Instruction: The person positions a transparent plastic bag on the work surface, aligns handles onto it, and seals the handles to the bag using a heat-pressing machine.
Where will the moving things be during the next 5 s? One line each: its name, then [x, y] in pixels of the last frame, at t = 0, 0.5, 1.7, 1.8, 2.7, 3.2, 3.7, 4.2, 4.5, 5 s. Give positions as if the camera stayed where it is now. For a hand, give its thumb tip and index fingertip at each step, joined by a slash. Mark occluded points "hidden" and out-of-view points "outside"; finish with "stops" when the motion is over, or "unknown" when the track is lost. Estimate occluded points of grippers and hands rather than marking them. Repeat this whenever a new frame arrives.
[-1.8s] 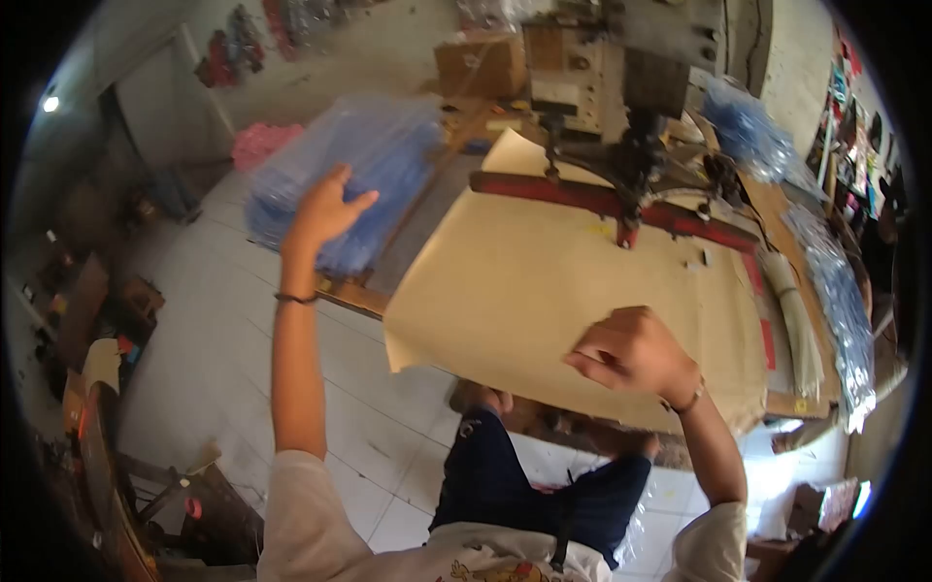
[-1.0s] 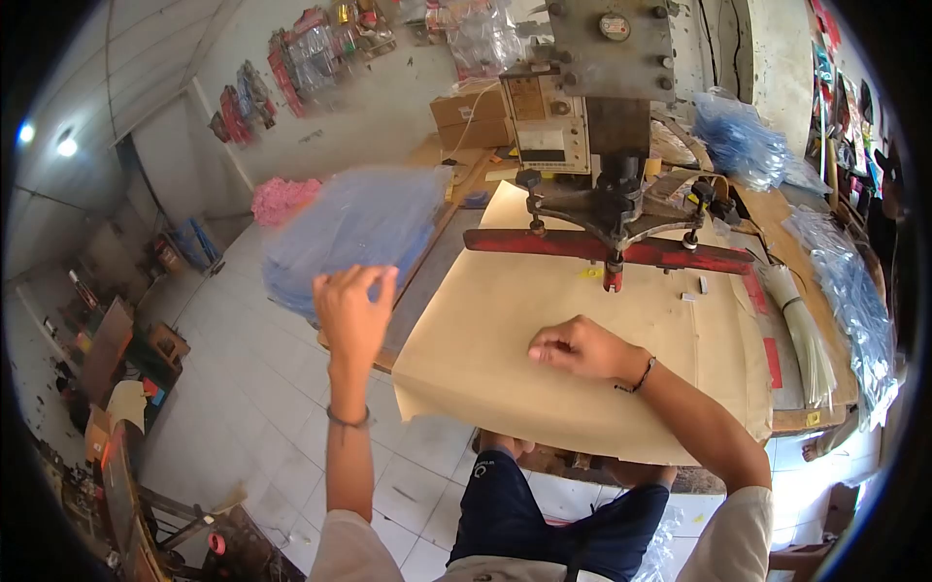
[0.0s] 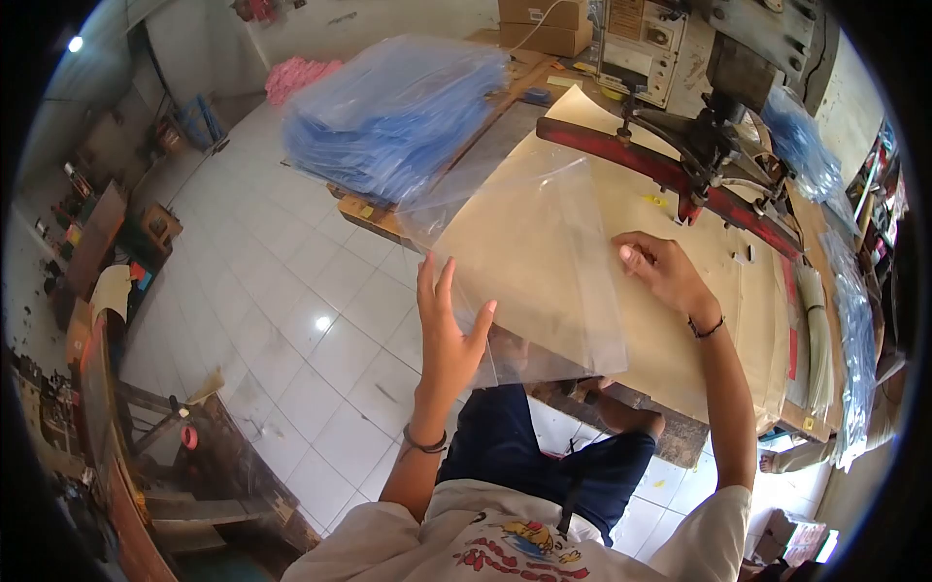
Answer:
transparent plastic bag: [524, 265] [532, 272] [540, 275] [537, 275] [558, 262] [560, 264] [555, 260] [557, 255] [571, 258] [567, 267]
left hand: [490, 302]/[453, 259] [456, 298]/[430, 273] [448, 298]/[450, 295] [452, 296]/[447, 286] [493, 288]/[491, 283] [510, 286]/[493, 270] [524, 296]/[496, 272] [534, 343]/[486, 304] [499, 306]/[485, 272] [473, 197]/[462, 207]
right hand: [618, 257]/[619, 244] [619, 260]/[628, 257] [620, 251]/[636, 243] [620, 252]/[635, 245] [635, 240]/[647, 226] [591, 252]/[587, 222] [493, 232]/[488, 200] [492, 227]/[483, 199] [493, 225]/[497, 192] [490, 236]/[499, 194]

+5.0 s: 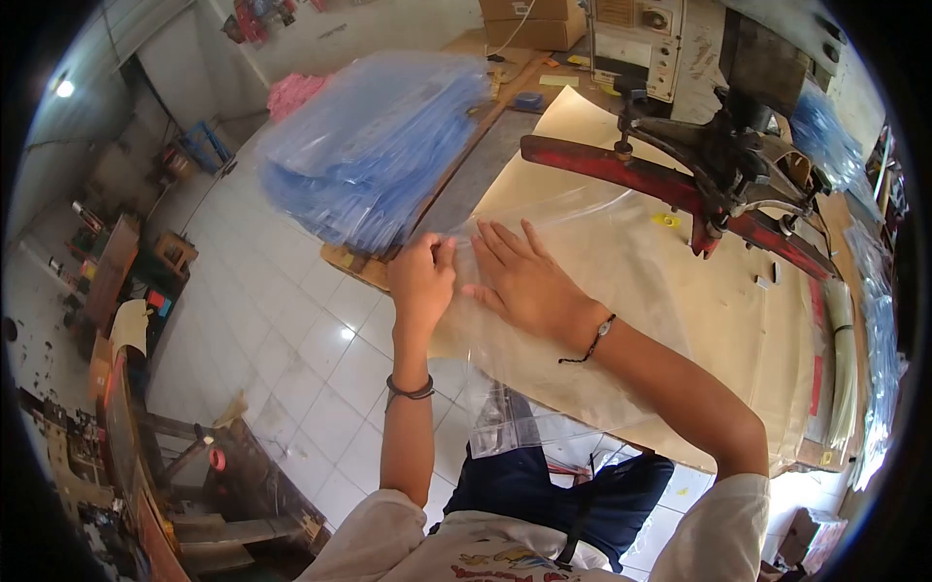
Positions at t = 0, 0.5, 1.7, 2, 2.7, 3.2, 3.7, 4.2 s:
left hand: [453, 240]/[445, 249] [455, 235]/[443, 249] [461, 232]/[465, 217] [460, 231]/[458, 217] [483, 389]/[498, 397] [476, 368]/[496, 367] [478, 357]/[491, 356] [509, 399]/[499, 369]
right hand: [469, 292]/[480, 237] [466, 324]/[476, 256] [485, 401]/[461, 333] [510, 408]/[497, 380] [514, 357]/[499, 324] [517, 346]/[506, 315] [517, 345]/[507, 331] [529, 336]/[521, 338]

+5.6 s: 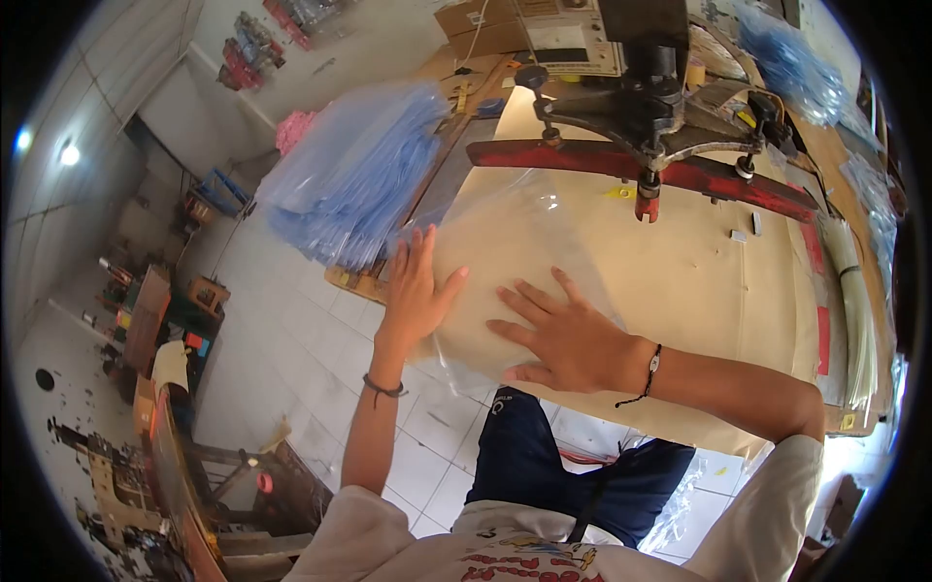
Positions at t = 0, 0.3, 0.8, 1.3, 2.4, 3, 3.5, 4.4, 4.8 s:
transparent plastic bag: [502, 279] [495, 290] [488, 291] [502, 283] [490, 293] [506, 282] [501, 282] [498, 287] [508, 273]
left hand: [459, 271]/[431, 226] [462, 239]/[436, 195] unknown
right hand: [510, 377]/[496, 321] [510, 386]/[496, 330] [514, 352]/[498, 300] [515, 368]/[498, 295] [440, 396]/[430, 375] [409, 344]/[413, 333] [563, 346]/[544, 295] [583, 366]/[561, 298] [614, 353]/[583, 280]

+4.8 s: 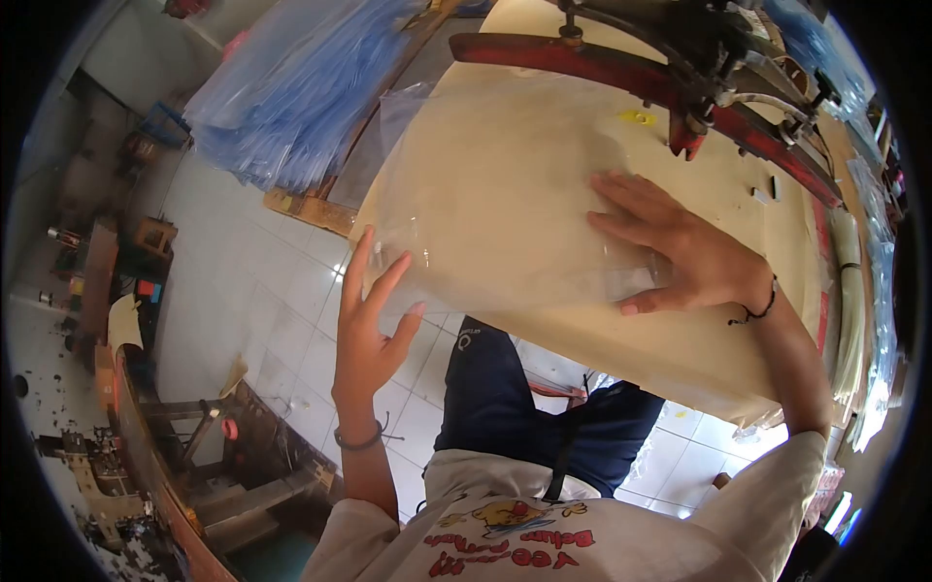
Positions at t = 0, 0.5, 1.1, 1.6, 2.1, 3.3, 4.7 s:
transparent plastic bag: [502, 196] [520, 187] [526, 174] [524, 179] [540, 178] stops
left hand: [418, 307]/[410, 257] [420, 283]/[418, 250] [410, 263]/[416, 252] [413, 236]/[398, 237] [424, 276]/[424, 253] [407, 249]/[432, 277] [431, 257]/[424, 211]
right hand: [630, 309]/[599, 216] [638, 269]/[614, 224] [643, 243]/[634, 235] [636, 209]/[630, 207] [647, 202]/[644, 200] [646, 203]/[642, 200] [644, 251]/[643, 226]

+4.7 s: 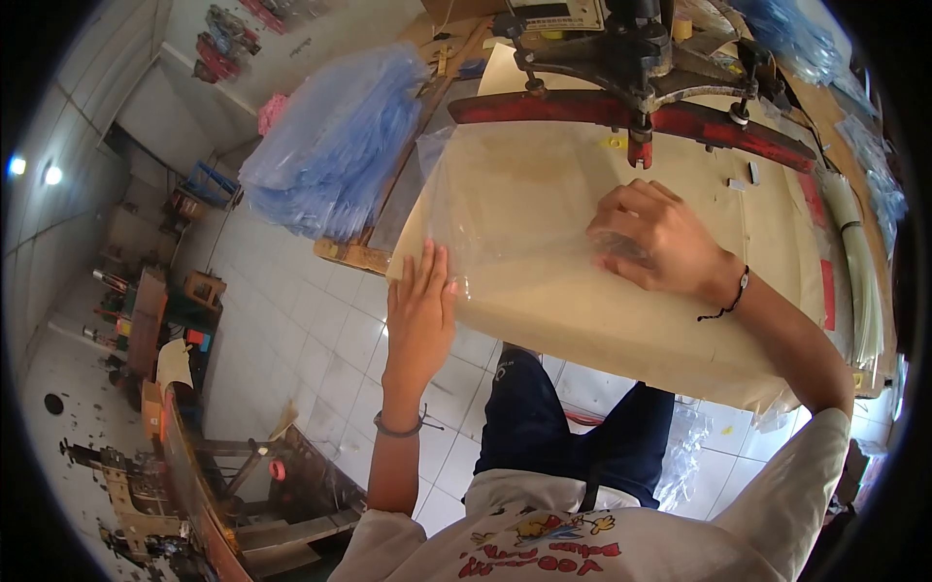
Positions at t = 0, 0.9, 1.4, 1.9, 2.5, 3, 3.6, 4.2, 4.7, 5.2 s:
left hand: [450, 283]/[442, 247] [459, 303]/[451, 268] [518, 293]/[497, 232] [605, 204]/[615, 193] [598, 206]/[612, 194] [620, 228]/[619, 196] [615, 226]/[617, 197] [616, 215]/[617, 193] [613, 216]/[613, 201] [620, 220]/[617, 198]
right hand: [613, 252]/[607, 230] [634, 243]/[640, 206] [623, 251]/[649, 202] [630, 236]/[648, 203] [634, 232]/[631, 216] [641, 234]/[635, 224] [638, 234]/[628, 227] [631, 231]/[631, 228] [631, 229]/[632, 222] [637, 235]/[629, 222]

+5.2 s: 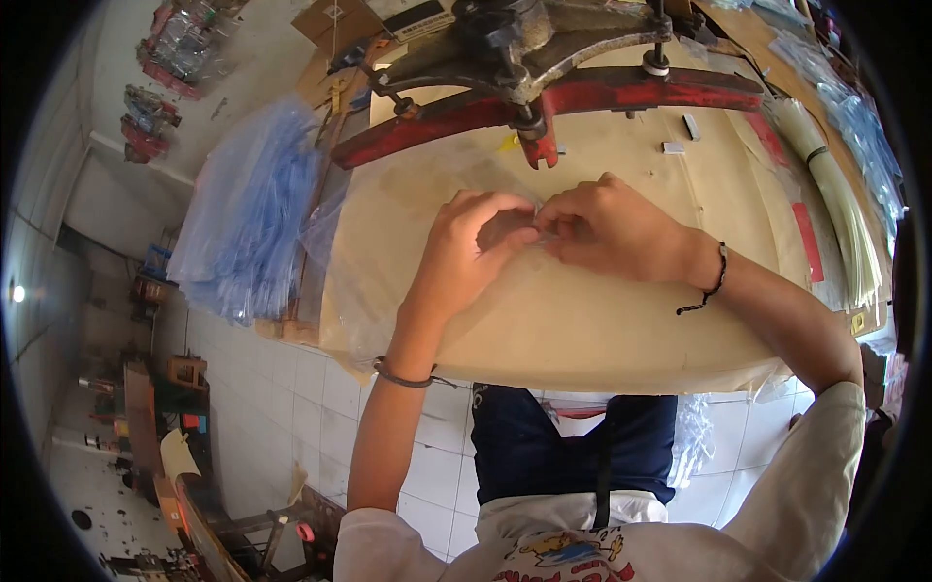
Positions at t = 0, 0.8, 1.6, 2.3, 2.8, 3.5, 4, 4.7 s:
left hand: [536, 235]/[528, 210] [531, 239]/[527, 216] [519, 231]/[530, 209] [530, 218]/[527, 213] [531, 221]/[523, 222] [531, 212]/[521, 208] [519, 234]/[518, 198] [513, 234]/[521, 202]
right hand: [560, 246]/[549, 233] [558, 245]/[538, 226] [568, 235]/[568, 237] [564, 234]/[567, 235] [557, 239]/[563, 235] [567, 235]/[571, 233] [572, 237]/[546, 228] [582, 232]/[540, 231]

